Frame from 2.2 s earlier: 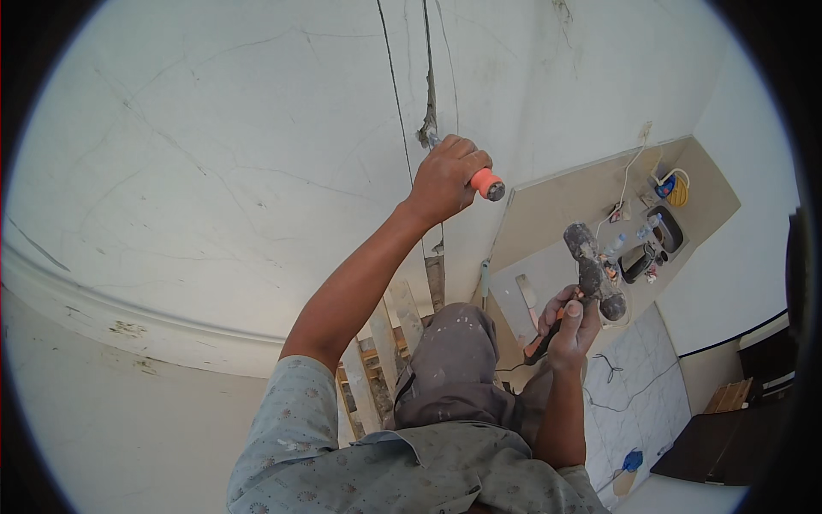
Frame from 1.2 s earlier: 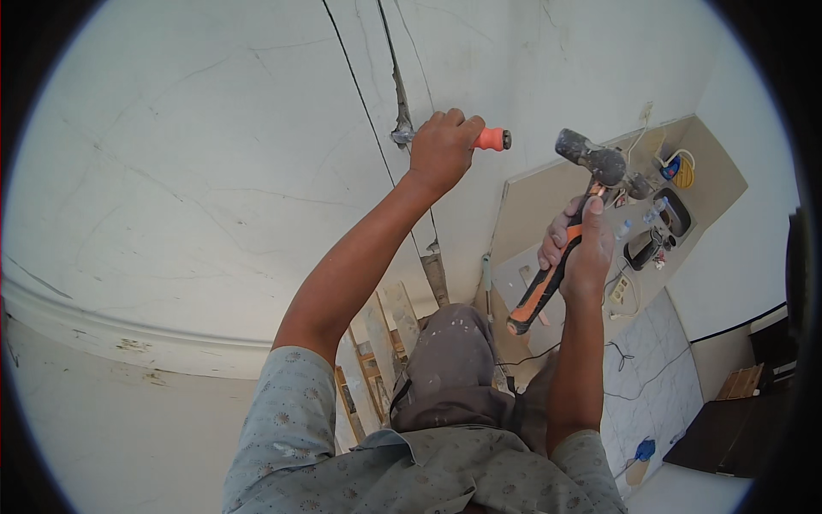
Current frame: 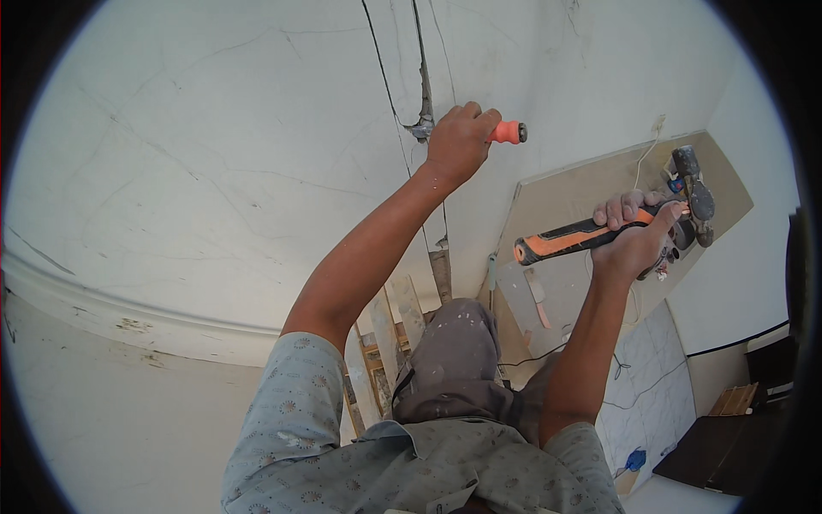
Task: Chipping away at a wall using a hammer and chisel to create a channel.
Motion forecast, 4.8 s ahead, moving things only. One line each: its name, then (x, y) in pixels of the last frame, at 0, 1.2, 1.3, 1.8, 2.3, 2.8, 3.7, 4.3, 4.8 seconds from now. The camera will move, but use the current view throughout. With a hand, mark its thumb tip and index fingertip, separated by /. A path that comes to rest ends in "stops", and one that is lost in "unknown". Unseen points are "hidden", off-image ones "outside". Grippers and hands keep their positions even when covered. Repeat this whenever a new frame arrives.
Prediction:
orange-handled chisel: (498, 131) (435, 196) (432, 200) (422, 203) (415, 94) (396, 114) (452, 98) stops
ball-peen hammer with orange and black handle: (629, 221) (514, 368) (507, 357) (467, 265) (547, 289) (548, 339) (559, 155) (557, 153) (556, 146)
left hand: (483, 135)/(490, 126) (443, 201)/(442, 190) (440, 202)/(439, 191) (434, 204)/(436, 195) (447, 108)/(432, 96) (414, 114)/(410, 108) (467, 122)/(451, 95) stops
right hand: (663, 194)/(632, 196) (481, 357)/(496, 349) (465, 330)/(480, 329) (450, 287)/(461, 272) (528, 283)/(534, 289) (538, 326)/(536, 332) (578, 102)/(565, 113) (517, 93)/(525, 116) (532, 96)/(539, 125)

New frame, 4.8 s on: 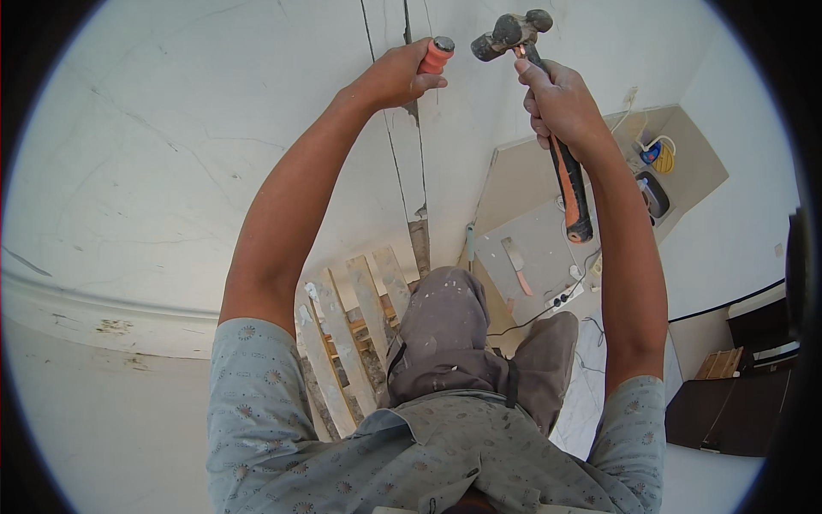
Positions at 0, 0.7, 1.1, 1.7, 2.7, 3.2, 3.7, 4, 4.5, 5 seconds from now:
orange-handled chisel: (433, 59) (432, 63) (434, 63) (413, 72) (340, 304) (362, 271) (381, 272) (397, 234) (410, 119) (411, 127)
ball-peen hammer with orange and black handle: (542, 100) (576, 84) (487, 187) (420, 195) (536, 289) (568, 430) (531, 471) (550, 441) (598, 309) (470, 166)
flat piece of white plaster: hidden hidden hidden (409, 157) (529, 268) (577, 404) hidden hidden hidden hidden
left hand: (446, 82)/(438, 58) (445, 86)/(435, 64) (443, 86)/(434, 65) (429, 95)/(414, 76) (348, 297)/(337, 289) (363, 258)/(359, 258) (386, 260)/(380, 255) (398, 221)/(389, 210) (430, 131)/(416, 117) (430, 140)/(418, 121)
right hand: (519, 55)/(525, 82) outside/(573, 10) (481, 148)/(480, 165) (433, 174)/(427, 174) (542, 266)/(539, 267) (577, 423)/(576, 427) (539, 463)/(539, 466) (554, 431)/(552, 435) (592, 306)/(592, 297) (458, 169)/(466, 174)

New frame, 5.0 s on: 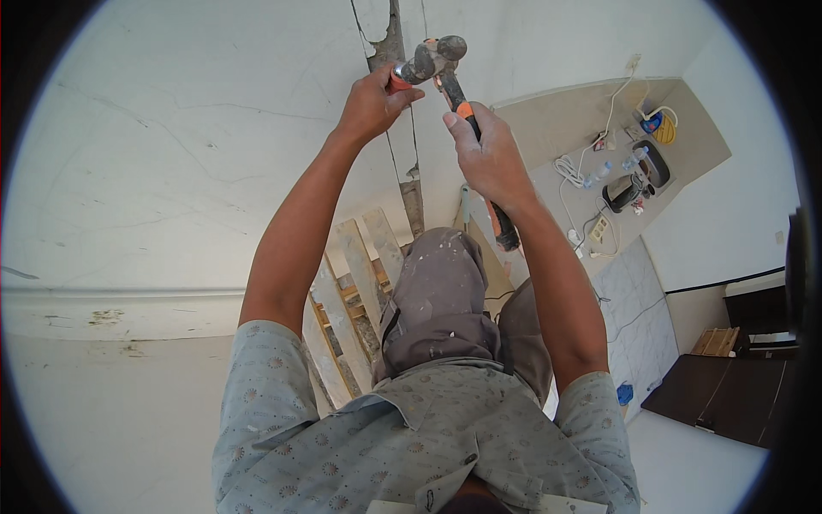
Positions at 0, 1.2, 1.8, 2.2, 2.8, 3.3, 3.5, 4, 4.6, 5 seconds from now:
orange-handled chisel: (398, 82) (396, 100) (402, 100) (402, 99) (401, 100) (405, 105) (395, 105) (403, 124) (402, 122) (404, 132)
ball-peen hammer with orange and black handle: (464, 118) (499, 112) (499, 92) (469, 92) (463, 111) (489, 140) (483, 137) (463, 127) (493, 123) (445, 149)
left hand: (419, 94)/(406, 76) (413, 109)/(398, 97) (419, 114)/(403, 102) (421, 112)/(404, 98) (417, 112)/(405, 99) (420, 114)/(403, 103) (414, 108)/(400, 98) (419, 133)/(404, 120) (415, 130)/(402, 119) (421, 141)/(408, 129)
right hand: (450, 121)/(459, 127) (486, 117)/(489, 139) (475, 101)/(475, 108) (446, 110)/(454, 126) (451, 111)/(458, 125) (475, 141)/(481, 163) unknown

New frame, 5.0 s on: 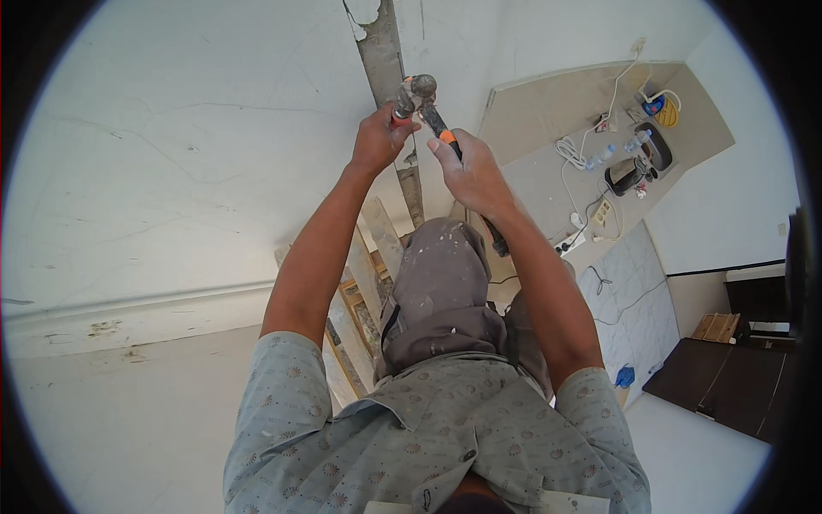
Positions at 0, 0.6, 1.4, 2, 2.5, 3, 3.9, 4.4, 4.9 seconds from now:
orange-handled chisel: (399, 118) (401, 113) (395, 133) (405, 129) (391, 149) (400, 151) (188, 312) hidden hidden
ball-peen hammer with orange and black handle: (446, 139) (487, 106) (487, 158) (475, 123) (473, 171) (451, 164) (535, 286) stops
left hand: (418, 128)/(404, 115) (419, 124)/(404, 111) (407, 139)/(401, 129) (419, 138)/(407, 127) (407, 155)/(398, 147) (408, 156)/(404, 148) (99, 453)/(112, 434) unknown
right hand: (432, 139)/(446, 145) (462, 123)/(467, 133) (472, 162)/(478, 176) (454, 144)/(460, 158) (460, 177)/(467, 186) (447, 168)/(456, 169) (529, 267)/(532, 276) (516, 277)/(521, 284) (519, 277)/(523, 285)

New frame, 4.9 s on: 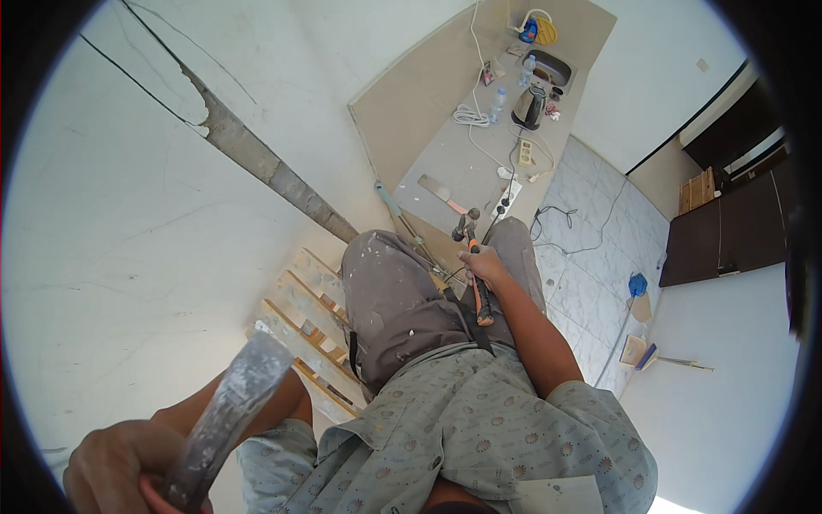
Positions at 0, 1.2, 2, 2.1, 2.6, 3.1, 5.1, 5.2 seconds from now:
orange-handled chisel: hidden (288, 350) (447, 358) (405, 317) (323, 233) (263, 209) (319, 299) (321, 299)
ball-peen hammer with orange and black handle: (475, 260) (472, 258) (468, 259) (467, 258) (472, 259) (469, 256) (447, 234) (446, 235)
right hand: (459, 253)/(467, 258) (457, 255)/(463, 258) (453, 256)/(459, 260) (452, 257)/(459, 260) (458, 255)/(464, 258) (455, 257)/(462, 259) (437, 229)/(444, 234) (436, 227)/(442, 232)

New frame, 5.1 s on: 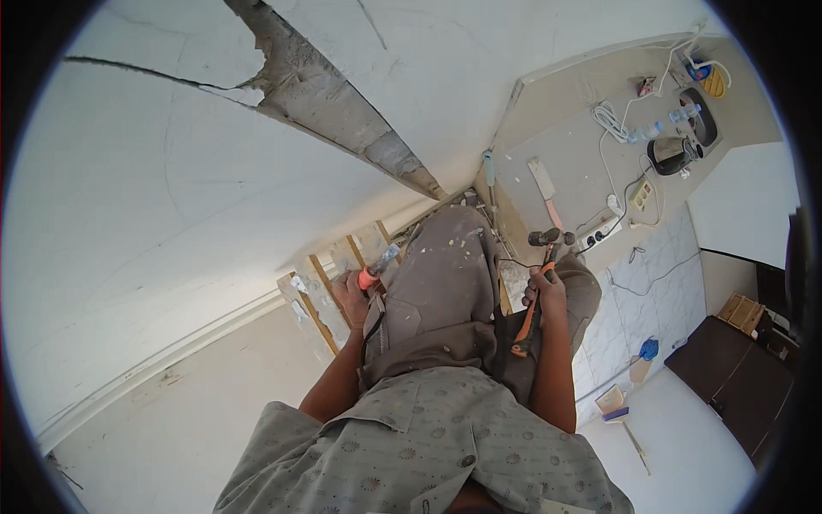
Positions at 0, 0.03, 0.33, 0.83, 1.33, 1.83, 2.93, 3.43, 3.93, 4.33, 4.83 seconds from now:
orange-handled chisel: (374, 270) (376, 270) (371, 258) (405, 199) (433, 167) (433, 133) (427, 138) (439, 163) (428, 146) (428, 144) (441, 196)
ball-peen hammer with orange and black handle: (541, 283) (539, 283) (551, 308) (579, 320) (579, 386) (597, 362) (511, 230) (522, 253) (481, 233) (586, 340) (557, 288)
left hand: (366, 278)/(359, 270) (368, 277)/(362, 269) (374, 270)/(357, 262) (407, 196)/(429, 201) (422, 147)/(434, 152) (412, 119)/(434, 115) (413, 120)/(429, 119) (439, 145)/(448, 148) (414, 129)/(425, 129) (413, 127)/(423, 127) (447, 190)/(449, 189)
right hand: (535, 271)/(538, 278) (535, 269)/(537, 276) (552, 294)/(551, 297) (545, 320)/(559, 310) (525, 360)/(538, 338) (564, 320)/(555, 305) (473, 239)/(491, 258) (491, 258)/(504, 272) (468, 227)/(475, 242) (525, 268)/(527, 276) (531, 284)/(537, 295)

